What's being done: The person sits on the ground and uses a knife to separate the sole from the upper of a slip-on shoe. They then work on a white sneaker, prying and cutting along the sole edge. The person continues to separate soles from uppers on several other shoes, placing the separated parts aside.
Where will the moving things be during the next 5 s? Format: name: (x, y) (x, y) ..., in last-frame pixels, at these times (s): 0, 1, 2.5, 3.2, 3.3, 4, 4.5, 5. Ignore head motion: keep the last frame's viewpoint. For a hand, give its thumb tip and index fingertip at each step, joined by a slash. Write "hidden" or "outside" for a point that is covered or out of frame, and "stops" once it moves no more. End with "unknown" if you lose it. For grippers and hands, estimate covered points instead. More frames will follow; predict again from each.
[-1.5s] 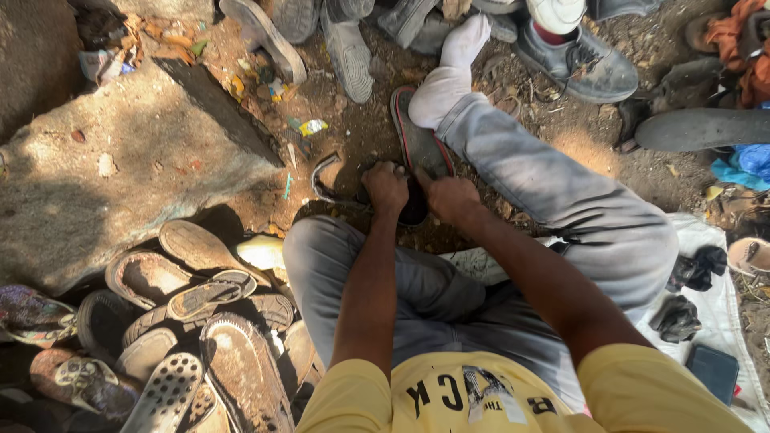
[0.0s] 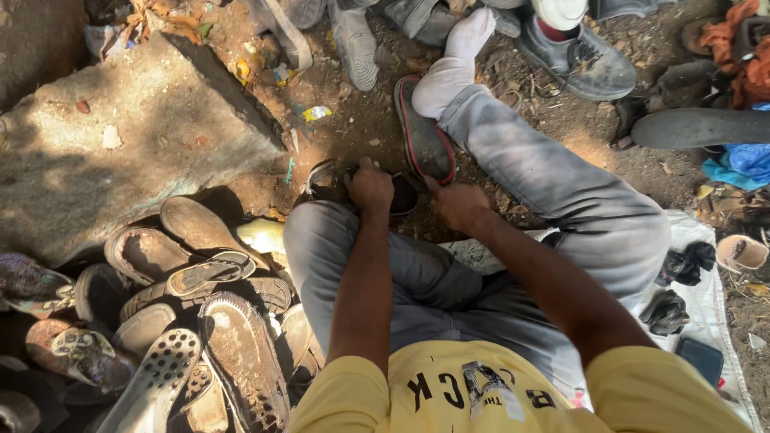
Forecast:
knife: (416, 178) (443, 183) (469, 172) (480, 169) (483, 163) (513, 44) (409, 146) (440, 155)
dark shoe upper with red-edged insole: (407, 162) (376, 179) hidden hidden hidden hidden hidden hidden
dusty sole with grid heel: hidden (429, 156) (429, 156) (391, 174) (334, 192) (171, 312) (215, 305) (215, 305)
grey lace-up shoe (upper) with red lining: (580, 63) (580, 63) (580, 63) (580, 63) (580, 63) (581, 77) (447, 76) (369, 129)
white sneaker: (559, 11) (559, 11) (559, 11) (559, 11) (559, 11) (559, 11) (540, 74) (515, 87)
left hand: (376, 172)/(369, 172) (370, 182)/(358, 177) (526, 77)/(530, 69) (374, 200)/(375, 199) (321, 257)/(321, 239) (356, 175)/(349, 164) (344, 164)/(350, 160) (382, 173)/(341, 149)
right hand: (445, 210)/(431, 177) (460, 210)/(458, 184) (485, 199)/(485, 197) (487, 193)/(490, 166) (491, 191)/(497, 165) (527, 75)/(531, 67) (459, 124)/(438, 125) (428, 168)/(428, 164)

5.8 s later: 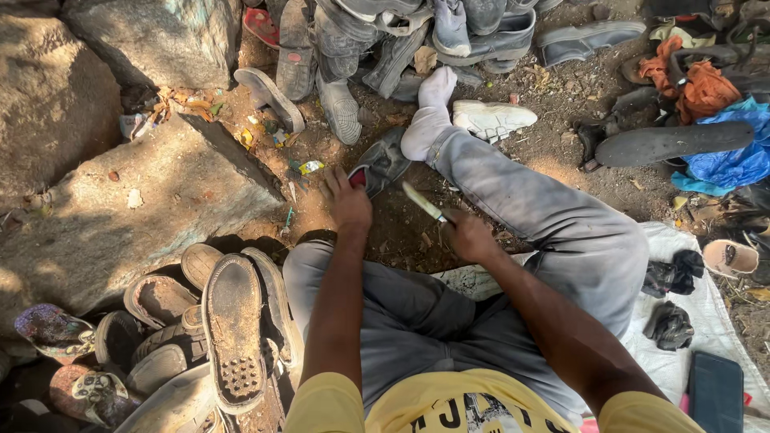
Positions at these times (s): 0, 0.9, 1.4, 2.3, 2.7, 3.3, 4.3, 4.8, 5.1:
knife: (425, 203) hidden hidden (383, 190) (387, 201) (390, 228) (423, 231) (428, 232) (432, 233)
grey lace-up shoe (upper) with red lining: (380, 165) (381, 156) (379, 158) (381, 160) (382, 163) (378, 163) (416, 173) (420, 174) (424, 171)
left hand: (360, 192)/(355, 195) (374, 195)/(376, 195) (376, 194)/(375, 196) (375, 193)/(372, 190) (378, 196)/(374, 193) (381, 193)/(377, 190) (426, 194)/(426, 188) (437, 188)/(439, 184) (444, 184)/(447, 175)
right hand: (444, 222)/(443, 214) (400, 204)/(400, 189) (390, 207)/(391, 190) (398, 208)/(395, 190) (390, 208)/(390, 203) (397, 244)/(398, 236) (417, 238)/(422, 219) (404, 254)/(407, 250) (396, 227)/(399, 228)

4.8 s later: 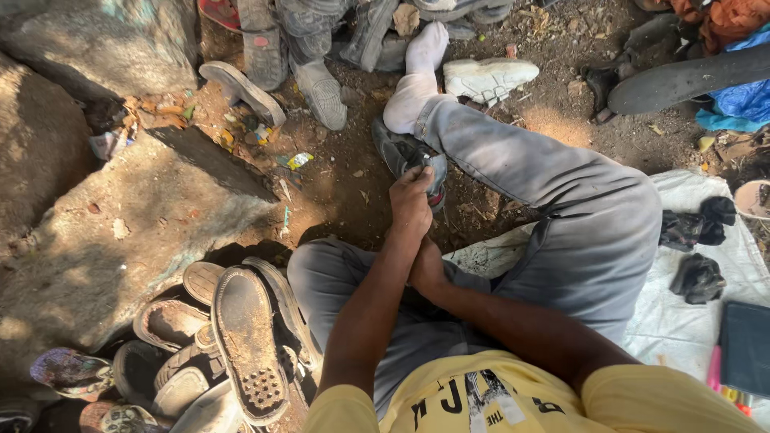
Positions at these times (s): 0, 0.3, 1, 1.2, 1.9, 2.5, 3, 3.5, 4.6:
knife: (424, 223) (428, 223) (436, 222) (417, 172) (406, 184) (395, 195) (406, 208) (409, 188) (392, 222)
grey lace-up shoe (upper) with red lining: (407, 156) (411, 153) (377, 208) (371, 187) (369, 164) (367, 163) (368, 160) (373, 151) (352, 152)
left hand: (427, 172)/(428, 167) (434, 168)/(436, 156) (414, 204)/(414, 201) (403, 160)/(395, 163) (376, 151)/(374, 165) (363, 152)/(364, 149) (373, 140)/(376, 143) (387, 165)/(365, 154) (362, 151)/(349, 148)
right hand: (401, 246)/(404, 241) (389, 220)/(393, 221) (430, 226)/(434, 210) (417, 181)/(419, 170) (399, 187)/(402, 186) (405, 221)/(411, 199) (413, 223)/(416, 214) (412, 205)/(413, 195) (392, 231)/(392, 224)

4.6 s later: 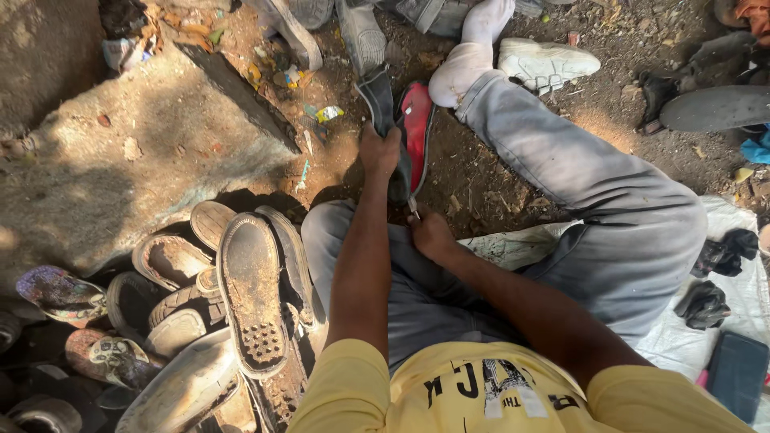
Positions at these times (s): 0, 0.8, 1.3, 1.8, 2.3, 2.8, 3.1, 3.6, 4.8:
knife: (413, 207) (461, 167) (454, 172) (434, 178) (431, 185) (434, 161) (415, 106) hidden hidden
grey lace-up shoe (upper) with red lining: (384, 126) (407, 112) (404, 95) (396, 97) (426, 90) (369, 105) (365, 90) (366, 78) (341, 97)
left hand: (395, 127)/(380, 121) (443, 141)/(430, 164) (438, 138)/(428, 156) (425, 141)/(423, 150) (422, 146)/(412, 140) (370, 139)/(340, 136) (395, 113)/(378, 96) (374, 86)/(369, 92) (355, 101)/(357, 109)
right hand: (411, 216)/(411, 209) (466, 174)/(466, 163) (456, 189)/(461, 183) (435, 189)/(443, 181) (431, 206)/(441, 204) (435, 186)/(442, 174) (423, 131)/(427, 110) (410, 133)/(408, 98) (404, 157)/(406, 154)

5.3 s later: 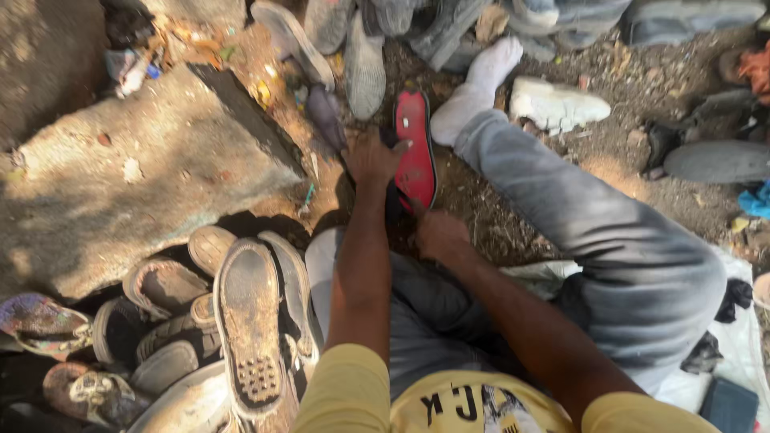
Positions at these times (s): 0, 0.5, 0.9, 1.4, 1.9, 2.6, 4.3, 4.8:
knife: (409, 204) (417, 210) (423, 243) (459, 191) (695, 139) (436, 193) (761, 124) (597, 132)
grey lace-up shoe (upper) with red lining: (343, 142) (348, 131) (352, 130) (367, 175) (585, 149) hidden hidden hidden
red insole: (414, 150) (414, 150) (414, 150) (414, 150) (414, 150) (402, 140) (752, 80) hidden
black treaded sole with red heel patch: hidden hidden hidden hidden hidden hidden (386, 142) (368, 161)
left hand: (407, 137)/(374, 126) (414, 142)/(375, 134) (414, 140)/(377, 139) (407, 144)/(361, 147) (373, 175)/(358, 173) (399, 164)/(391, 150) (395, 183)/(378, 183) (368, 215)/(372, 211)
right hand: (425, 239)/(417, 199) (431, 247)/(425, 208) (438, 261)/(426, 233) (447, 227)/(455, 204) (646, 183)/(661, 170) (446, 213)/(449, 206) (743, 134)/(731, 117) (567, 163)/(581, 152)

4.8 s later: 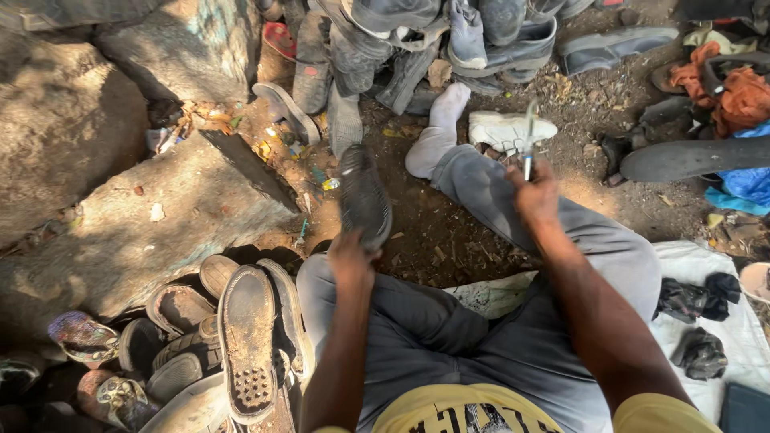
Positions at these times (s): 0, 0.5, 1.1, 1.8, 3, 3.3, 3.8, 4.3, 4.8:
knife: (529, 141) (503, 145) (493, 123) (465, 166) (387, 211) (390, 213) (389, 216) (387, 231) (404, 245)
black treaded sole with red heel patch: (363, 198) (300, 261) (195, 365) stops
dusty dark grey shoe: (407, 78) (407, 78) (398, 84) (383, 188) (377, 182) (378, 183) (379, 182) (382, 182) (392, 188)
left hand: (352, 233)/(357, 231) (326, 225)/(316, 214) (406, 128)/(383, 110) (380, 213)/(379, 209) (378, 210)/(374, 208) (380, 208)/(375, 205) (380, 206)/(375, 201) (385, 208)/(382, 205) (407, 211)/(409, 212)
right hand: (512, 170)/(522, 159) (492, 172)/(501, 167) (481, 155)/(490, 143) (472, 193)/(475, 176) (401, 228)/(401, 209) (409, 236)/(405, 215) (396, 229)/(398, 226) (385, 240)/(388, 239) (400, 253)/(404, 246)

